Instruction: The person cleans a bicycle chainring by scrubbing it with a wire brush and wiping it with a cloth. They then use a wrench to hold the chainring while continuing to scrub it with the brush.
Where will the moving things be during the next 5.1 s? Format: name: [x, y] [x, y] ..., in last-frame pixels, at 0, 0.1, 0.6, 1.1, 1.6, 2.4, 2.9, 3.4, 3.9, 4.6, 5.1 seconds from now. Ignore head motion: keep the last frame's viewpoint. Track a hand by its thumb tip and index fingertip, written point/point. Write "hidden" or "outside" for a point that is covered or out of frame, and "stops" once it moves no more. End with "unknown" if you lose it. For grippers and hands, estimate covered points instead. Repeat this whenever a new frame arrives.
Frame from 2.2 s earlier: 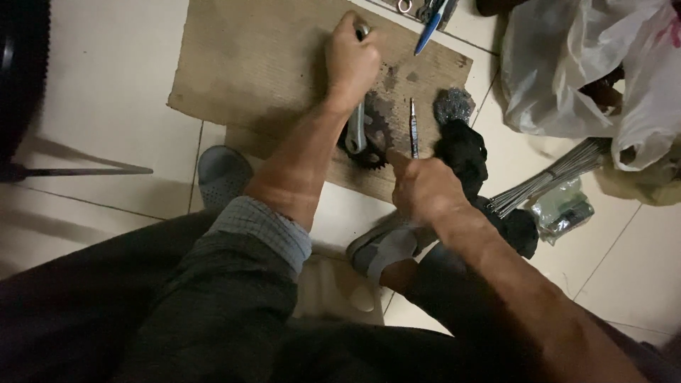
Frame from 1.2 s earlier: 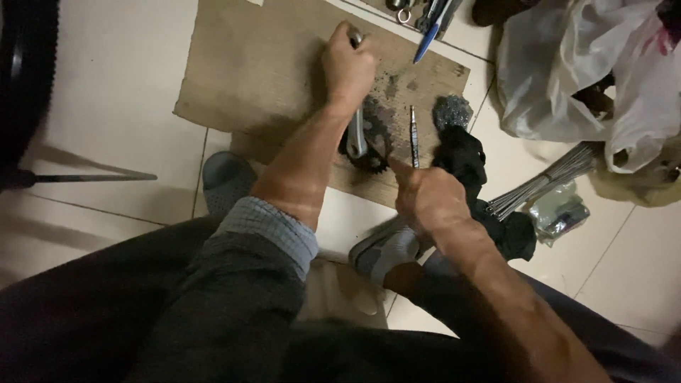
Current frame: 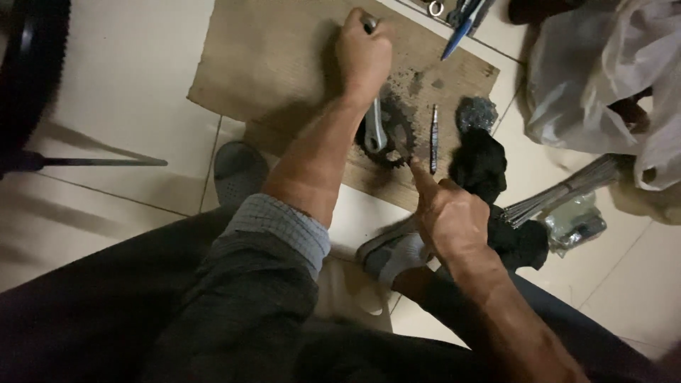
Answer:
right hand: [427, 197]/[419, 161] [431, 195]/[424, 163] [430, 190]/[422, 161] [426, 181]/[419, 152] [424, 182]/[412, 148] [430, 194]/[420, 165] [437, 203]/[430, 166] [440, 200]/[431, 163] [431, 200]/[424, 166] [424, 188]/[415, 160] [430, 196]/[418, 163]

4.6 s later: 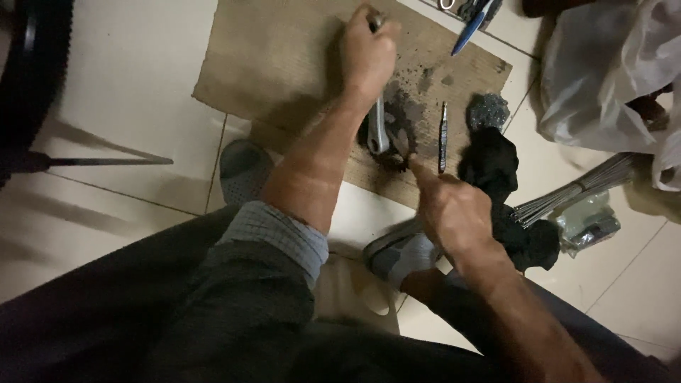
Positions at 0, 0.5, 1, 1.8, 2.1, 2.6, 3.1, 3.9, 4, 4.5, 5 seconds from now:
right hand: [427, 188]/[418, 159] [433, 197]/[421, 163] [444, 195]/[424, 160] [442, 180]/[444, 175] [438, 191]/[422, 152] [426, 190]/[412, 166] [422, 186]/[412, 166] [433, 195]/[420, 160] stops

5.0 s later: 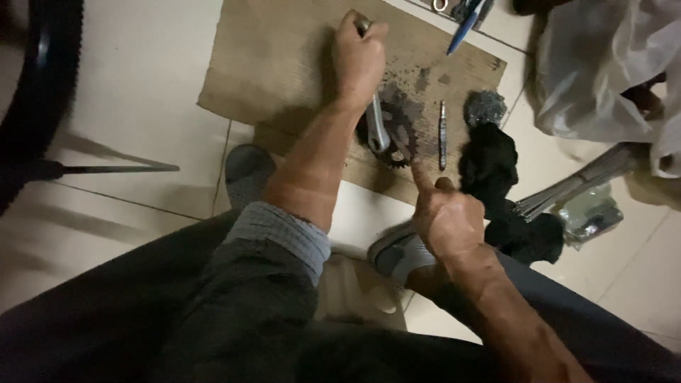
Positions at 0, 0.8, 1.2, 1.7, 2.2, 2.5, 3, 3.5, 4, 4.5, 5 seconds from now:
left hand: [376, 31]/[373, 35] [379, 33]/[374, 40] [379, 37]/[374, 41] [379, 38]/[378, 40] [377, 33]/[373, 39] [375, 32]/[370, 37] [382, 34]/[381, 36] [376, 36]/[376, 38] [370, 29]/[366, 33] [362, 29]/[364, 29] [357, 27]/[360, 29]
right hand: [427, 201]/[417, 161] [427, 198]/[415, 159] [429, 190]/[413, 155] [426, 194]/[414, 154] [420, 197]/[412, 152] [435, 192]/[422, 153] [427, 198]/[414, 156] [439, 203]/[427, 157] [427, 206]/[421, 177] [423, 200]/[414, 169] [424, 197]/[415, 173]

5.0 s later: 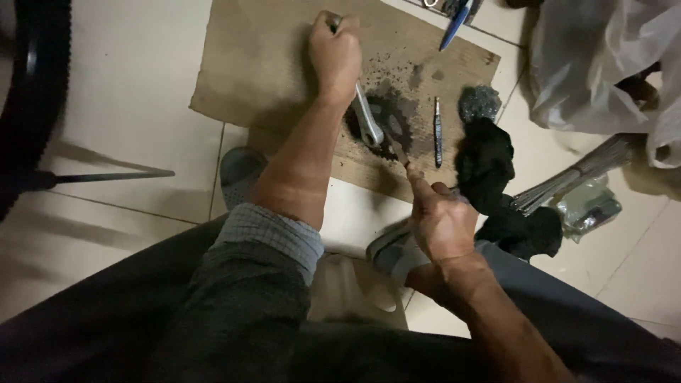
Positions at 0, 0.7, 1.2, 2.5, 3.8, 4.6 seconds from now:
wire brush: [403, 159] [403, 159] [403, 164] [388, 173] [407, 162] [409, 147]
left hand: [349, 25]/[352, 27] [338, 23]/[342, 22] [338, 21]/[341, 20] [338, 23]/[341, 13] [330, 23]/[334, 23] [314, 23]/[323, 27]
right hand: [422, 195]/[411, 171] [420, 193]/[415, 173] [418, 185]/[412, 168] [412, 217]/[402, 184] [420, 197]/[415, 172] [425, 184]/[420, 163]

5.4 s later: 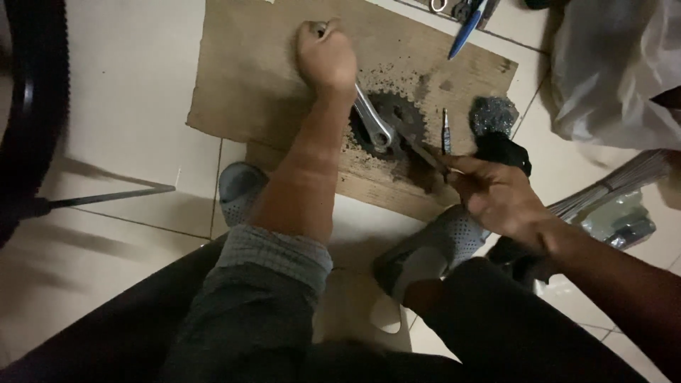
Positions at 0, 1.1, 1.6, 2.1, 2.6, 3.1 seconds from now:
wire brush: [428, 157] [413, 156] [415, 156] [408, 157] [411, 145] [417, 138]
left hand: [326, 30]/[333, 35] [314, 21]/[311, 23] [309, 23]/[313, 25] [316, 33]/[321, 28] [323, 26]/[325, 28] [330, 28]/[331, 25]
right hand: [473, 200]/[447, 164] [437, 194]/[429, 167] [436, 185]/[424, 163] [430, 184]/[423, 165] [448, 184]/[432, 152] [450, 180]/[434, 144]

